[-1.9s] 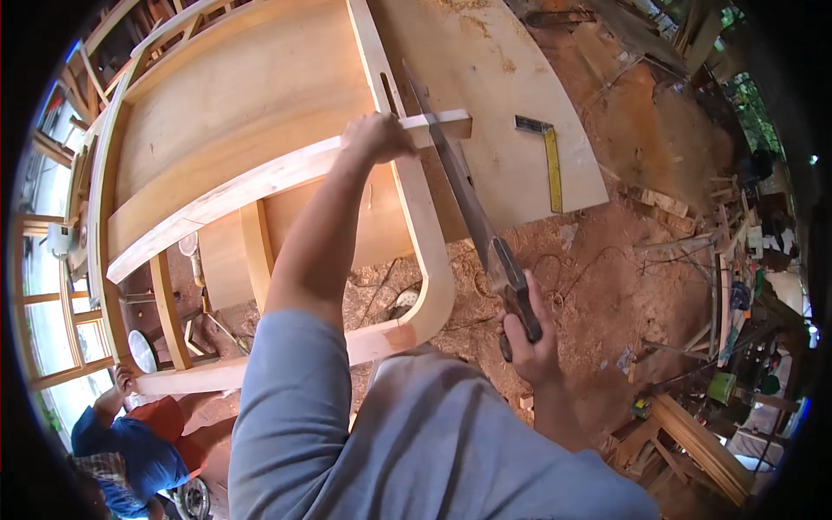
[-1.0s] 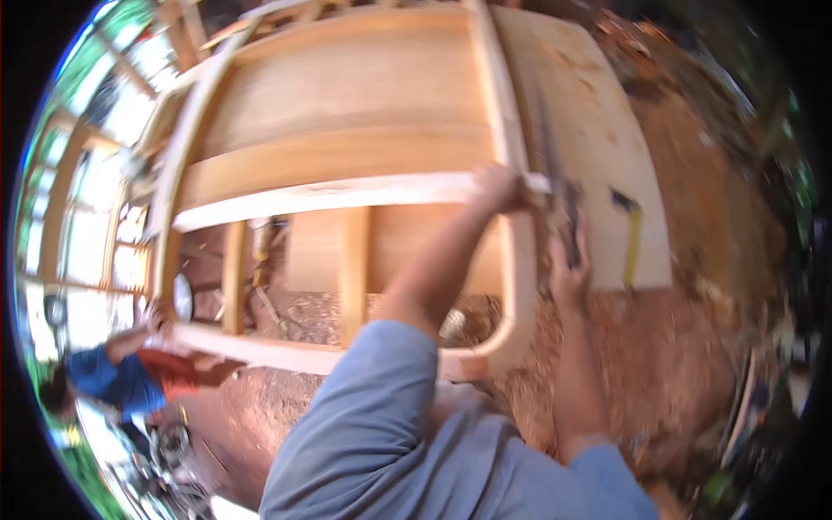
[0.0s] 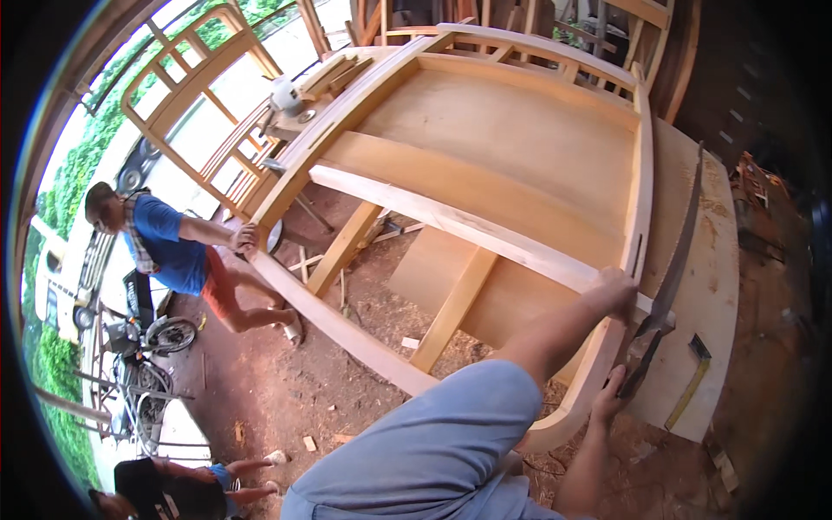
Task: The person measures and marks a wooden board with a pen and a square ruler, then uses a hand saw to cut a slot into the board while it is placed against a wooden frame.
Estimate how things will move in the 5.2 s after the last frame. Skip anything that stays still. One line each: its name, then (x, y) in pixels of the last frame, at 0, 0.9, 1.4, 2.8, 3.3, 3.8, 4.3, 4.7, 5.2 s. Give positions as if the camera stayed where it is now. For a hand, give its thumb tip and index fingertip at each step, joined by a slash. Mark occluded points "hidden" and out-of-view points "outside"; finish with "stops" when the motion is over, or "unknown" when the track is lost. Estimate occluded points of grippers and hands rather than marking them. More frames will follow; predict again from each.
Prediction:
hand saw: (668, 289) (647, 362) (665, 320) (615, 409) (656, 321) (651, 338) (659, 319) (655, 326) (659, 335)
long pale wooden board: (481, 233) (512, 242) (523, 242) (507, 236) (508, 243) (491, 243) (511, 222) (517, 225) (524, 234)
left hand: (622, 325)/(621, 301) (623, 316)/(617, 294) (628, 317)/(628, 297) (621, 308)/(621, 294) (629, 310)/(629, 297) (573, 268)/(545, 255) (555, 210)/(530, 221) (629, 281)/(605, 263) (632, 319)/(624, 291)
right hand: (621, 369)/(626, 363) (614, 429)/(641, 411) (652, 352)/(675, 337) (584, 475)/(617, 455) (636, 373)/(661, 357) (627, 389)/(646, 374) (622, 386)/(640, 376) (615, 388)/(643, 378) (634, 391)/(657, 372)

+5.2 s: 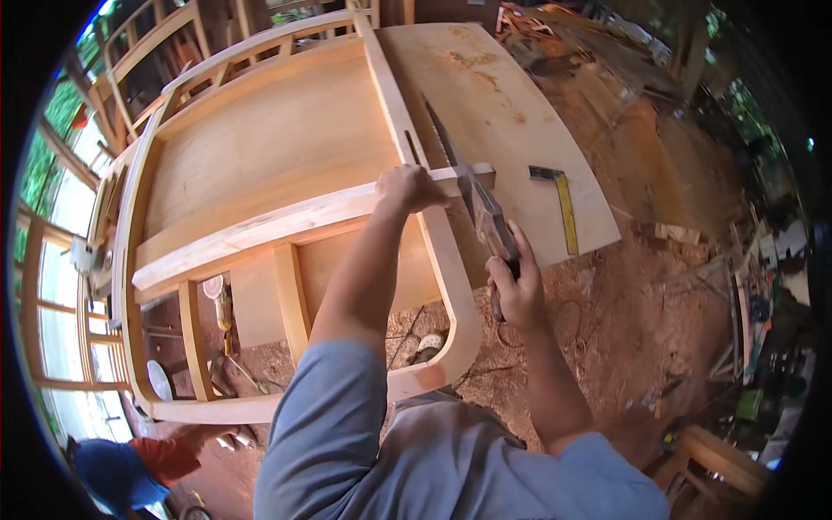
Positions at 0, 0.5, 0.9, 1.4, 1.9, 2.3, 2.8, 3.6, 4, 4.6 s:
hand saw: (473, 198) (493, 266) (473, 192) (497, 271) (461, 181) (479, 238) (464, 175) (456, 171) (493, 273) (456, 166)
left hand: (446, 204)/(422, 188) (441, 204)/(419, 187) (446, 203)/(427, 186) (435, 195)/(427, 182) (438, 192)/(427, 175) (433, 192)/(418, 173) (443, 189)/(431, 164) (438, 194)/(421, 171) (435, 194)/(423, 175) (433, 183)/(412, 168)
right hand: (493, 259)/(504, 227) (519, 357)/(534, 317) (488, 251)/(502, 224) (526, 368)/(537, 331) (478, 227)/(489, 198) (500, 308)/(515, 270) (478, 227)/(493, 198) (469, 216)/(488, 184) (520, 353)/(534, 312) (469, 188)/(481, 162)

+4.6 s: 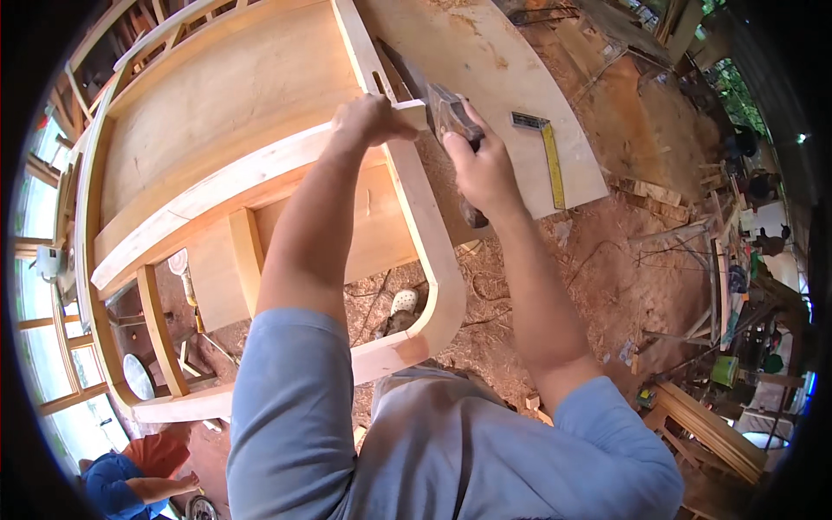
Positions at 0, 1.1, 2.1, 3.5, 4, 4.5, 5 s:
hand saw: (435, 110) (441, 127) (451, 145) (506, 271) (451, 169) (475, 203) (516, 302)
long pale wooden board: (247, 172) (253, 183) (279, 190) (251, 207) (253, 209) (264, 213) (263, 215)
left hand: (407, 130)/(382, 115) (418, 149)/(395, 135) (421, 160)/(389, 144) (417, 167)/(392, 146) (420, 167)/(392, 153) (426, 180)/(392, 161) (427, 184)/(402, 170)
right hand: (452, 134)/(465, 106) (449, 172)/(465, 136) (447, 174)/(464, 140) (533, 355)/(545, 310) (460, 219)/(473, 184) (484, 268)/(500, 229) (546, 400)/(561, 350)

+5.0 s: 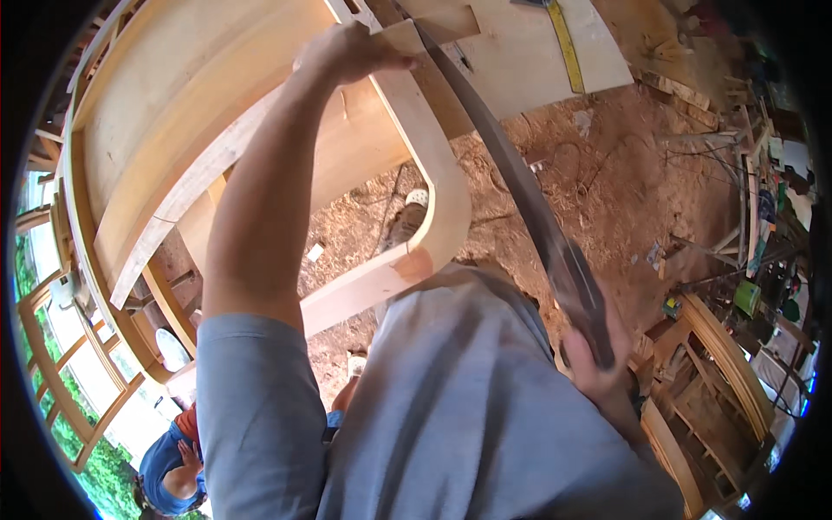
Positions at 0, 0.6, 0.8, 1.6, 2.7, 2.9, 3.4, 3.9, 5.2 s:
hand saw: (530, 208) (516, 45) (554, 76) (496, 2) outside stops
long pale wooden board: (227, 147) (234, 166) (236, 170) (230, 179) (209, 185) (224, 155) (190, 159) (177, 161) (195, 130)
left hand: (413, 67)/(381, 57) (418, 81)/(383, 73) (424, 83)/(394, 80) (408, 74)/(402, 75) (207, 254)/(206, 256) (179, 218)/(194, 220) (155, 191)/(160, 197) (141, 194)/(147, 198) (243, 127)/(212, 112)
right hand: (572, 329)/(592, 268) (553, 134)/(549, 132) (600, 175)/(581, 180) (521, 53)/(514, 60) (414, 30)/(413, 31) (442, 16)/(450, 25) (440, 5)/(436, 4) (354, 14)/outside outside

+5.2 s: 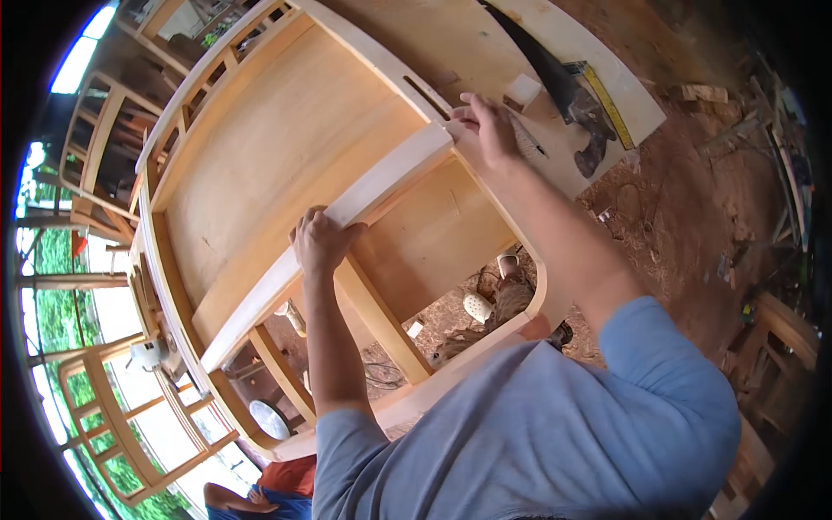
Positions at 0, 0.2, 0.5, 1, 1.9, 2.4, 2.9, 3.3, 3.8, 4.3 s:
long pale wooden board: (318, 231) (312, 246) (310, 249) (297, 265) (296, 259) (315, 244) (304, 256) (309, 252) (323, 235) (309, 234)
left hand: (361, 228)/(326, 214) (362, 229)/(329, 217) (365, 230)/(336, 216) (328, 260)/(304, 256) (326, 259)/(305, 256) (319, 267)/(296, 264) (306, 274)/(282, 271) (307, 279)/(284, 269) (313, 275)/(291, 264) (302, 257)/(293, 243)
right hand: (475, 95)/(460, 95) (433, 46)/(423, 47) (391, 126)/(385, 107) (421, 134)/(421, 127) (431, 123)/(430, 122) (386, 56)/(391, 97) (294, 143)/(314, 165) (331, 140)/(344, 163) (359, 158)/(371, 167) (505, 234)/(513, 190)

